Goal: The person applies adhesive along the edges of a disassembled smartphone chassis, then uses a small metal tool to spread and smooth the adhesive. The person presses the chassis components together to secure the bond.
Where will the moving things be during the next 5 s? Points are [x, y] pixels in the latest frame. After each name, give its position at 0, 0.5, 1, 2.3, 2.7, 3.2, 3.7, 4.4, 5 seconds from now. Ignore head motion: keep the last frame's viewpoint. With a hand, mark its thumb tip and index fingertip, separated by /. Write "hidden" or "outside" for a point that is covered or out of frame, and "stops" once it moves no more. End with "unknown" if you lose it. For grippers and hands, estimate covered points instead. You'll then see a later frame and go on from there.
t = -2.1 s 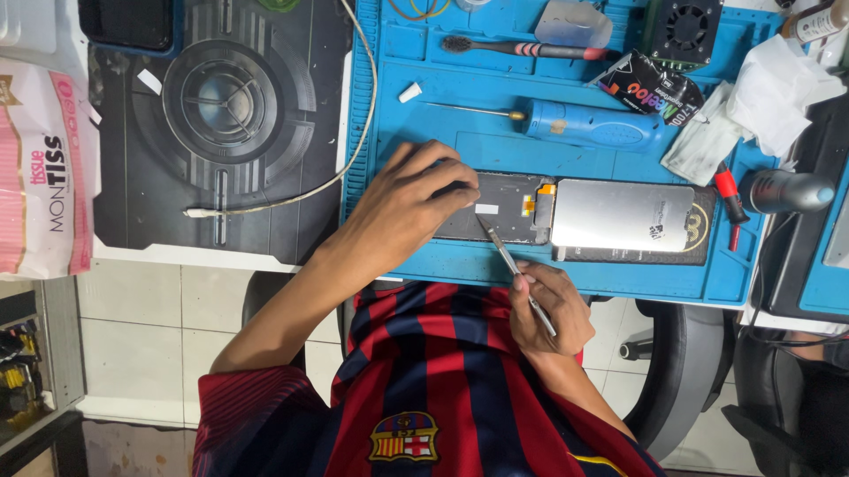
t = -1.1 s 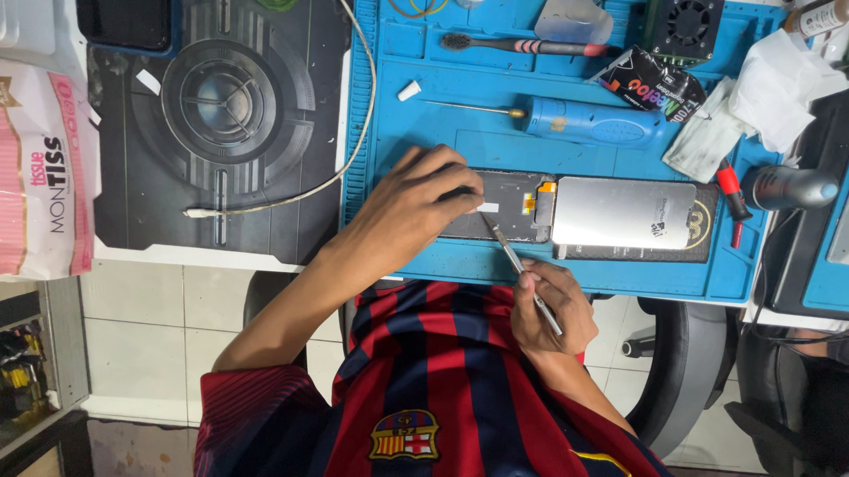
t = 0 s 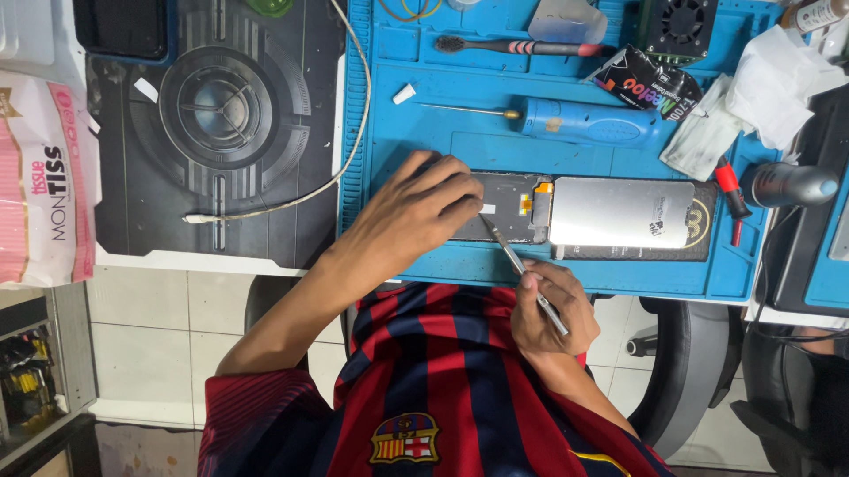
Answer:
silver craft knife: [524, 276] [524, 276] [522, 276] [524, 280] [549, 284] [674, 250] [784, 260] [760, 51] [696, 93]
small white sticker: [487, 209] [487, 209] [487, 209] [489, 209] [418, 130] [385, 127] [355, 124] stops
left hand: [456, 223]/[472, 205] [458, 221]/[473, 200] [462, 211]/[473, 194] [475, 202]/[479, 185] [405, 143]/[399, 135] [342, 115]/[328, 121] [334, 122]/[321, 135] [338, 176]/[340, 163] [388, 211]/[393, 156]
right hand: [527, 270]/[539, 282] [524, 271]/[539, 285] [520, 269]/[534, 282] [521, 271]/[536, 286] [555, 286]/[559, 284] [703, 264]/[686, 250] [769, 241]/[776, 242] [762, 90]/[786, 78] [480, 260]/[496, 213]

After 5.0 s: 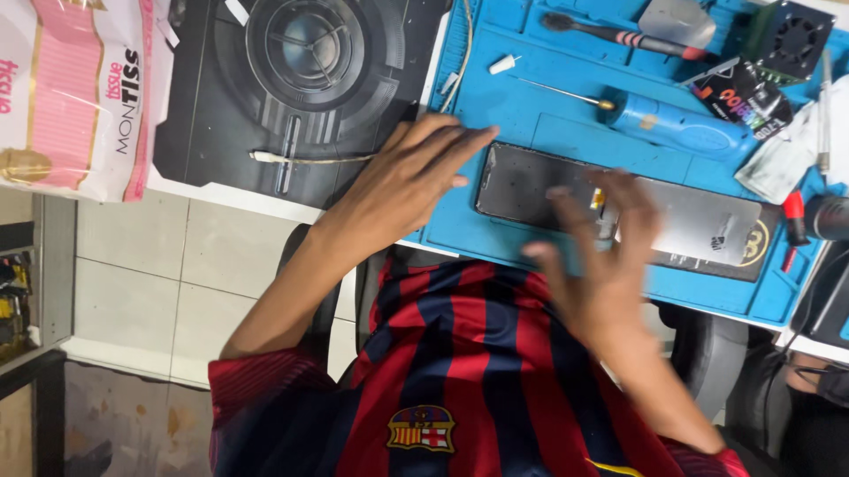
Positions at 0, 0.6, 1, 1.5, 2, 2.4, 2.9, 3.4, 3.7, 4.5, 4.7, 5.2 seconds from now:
left hand: [459, 184]/[485, 127] [467, 231]/[489, 111] [462, 235]/[485, 116] [459, 235]/[486, 117] [462, 236]/[488, 120] [460, 235]/[487, 120] [460, 234]/[488, 119] [458, 233]/[489, 119] [460, 232]/[489, 121] [468, 230]/[490, 119] stops
right hand: [539, 248]/[571, 203] [441, 259]/[483, 193] [434, 263]/[477, 196] [442, 272]/[470, 218] [440, 261]/[475, 203] [442, 263]/[474, 208] [447, 270]/[469, 213] [456, 283]/[479, 219] [462, 288]/[483, 227] [474, 290]/[489, 228] [469, 286]/[485, 226] [465, 284]/[484, 221]

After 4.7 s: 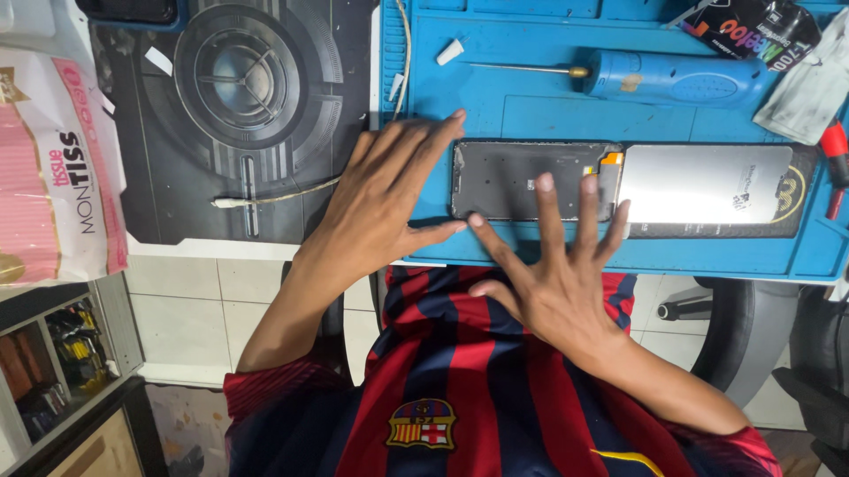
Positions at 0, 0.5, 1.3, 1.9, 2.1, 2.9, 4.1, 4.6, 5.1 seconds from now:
left hand: [462, 231]/[455, 113] [459, 234]/[458, 119] [464, 231]/[451, 135] stops
right hand: [470, 287]/[476, 222] [465, 286]/[475, 217] [502, 297]/[515, 234] [500, 305]/[514, 240] [497, 297]/[510, 230] [505, 298]/[519, 235] [528, 301]/[542, 242] [526, 302]/[545, 236] [494, 309]/[511, 238]

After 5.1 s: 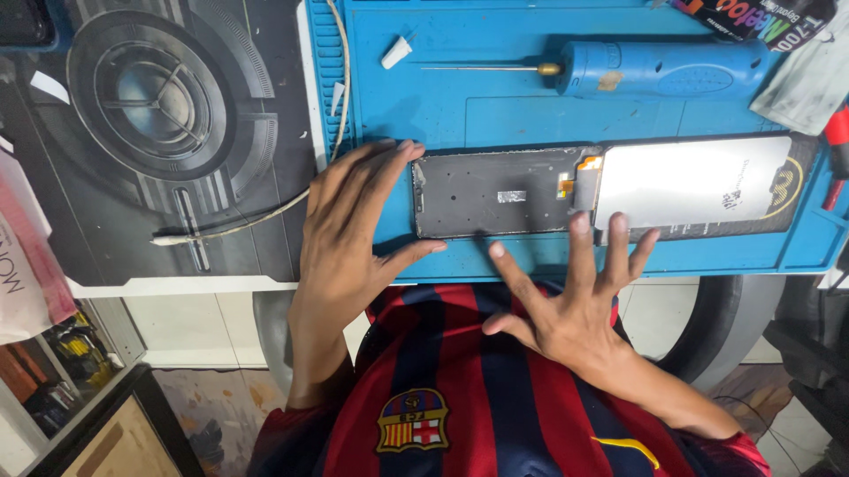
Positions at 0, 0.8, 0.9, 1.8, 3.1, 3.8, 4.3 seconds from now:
right hand: [478, 322]/[492, 244] [496, 341]/[548, 274] [479, 331]/[520, 267] [502, 321]/[558, 255] [540, 316]/[584, 254] [561, 307]/[606, 238] [567, 318]/[607, 248]

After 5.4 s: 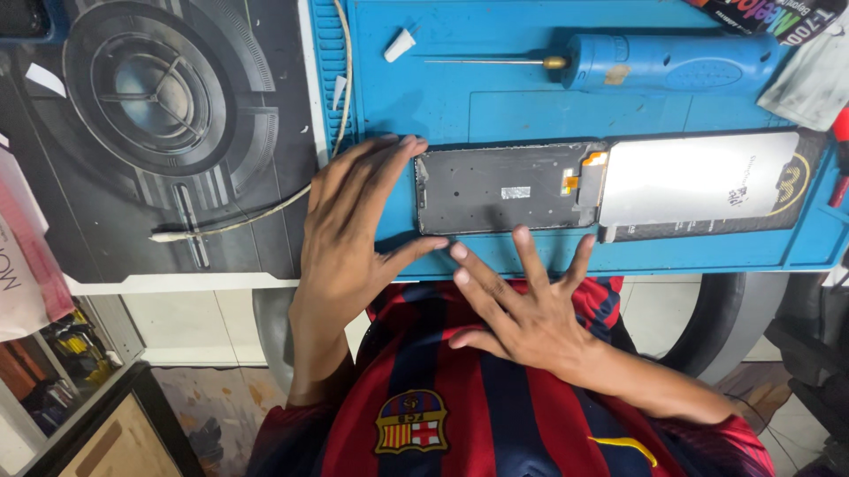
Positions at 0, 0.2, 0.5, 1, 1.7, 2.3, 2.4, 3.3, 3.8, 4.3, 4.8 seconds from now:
left hand: [450, 243]/[412, 141] [451, 245]/[412, 142] [450, 245]/[409, 142] [420, 241]/[403, 189] [202, 200]/[202, 192] [144, 31]/[162, 54] [134, 37]/[150, 27] [278, 48]/[276, 40] [283, 52]/[279, 44] [312, 63]/[292, 102] [293, 68]/[251, 54]
right hand: [450, 340]/[465, 265] [461, 329]/[486, 257] [514, 323]/[548, 263] [675, 265]/[691, 267] [733, 175]/[711, 169] outside outside outside outside [425, 25]/[404, 20] [419, 66]/[407, 43]

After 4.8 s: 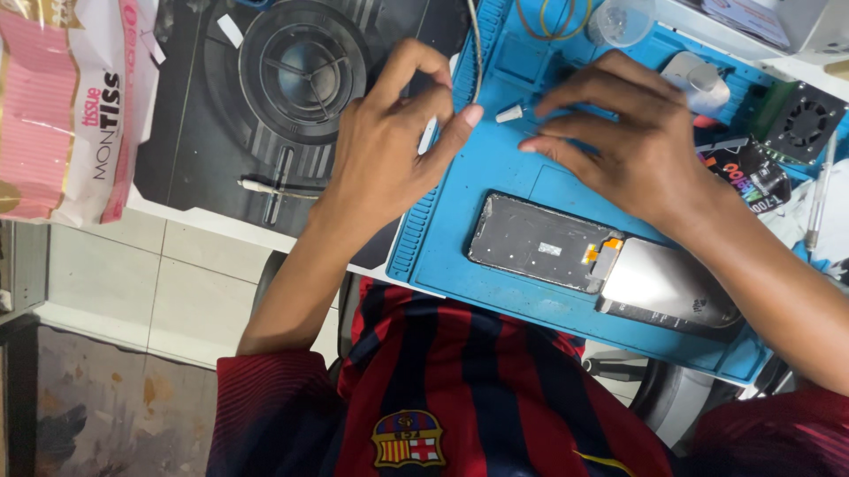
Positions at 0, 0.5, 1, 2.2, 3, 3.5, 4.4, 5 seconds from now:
left hand: [458, 106]/[442, 88] [477, 161]/[470, 92] [496, 285]/[452, 168] [494, 275]/[455, 176] [493, 274]/[459, 173] stops
right hand: [537, 139]/[539, 122] [525, 236]/[482, 173] [550, 261]/[473, 218] [553, 273]/[486, 197] [551, 272]/[501, 190] [557, 279]/[503, 203] [566, 282]/[516, 205] [553, 285]/[507, 210]

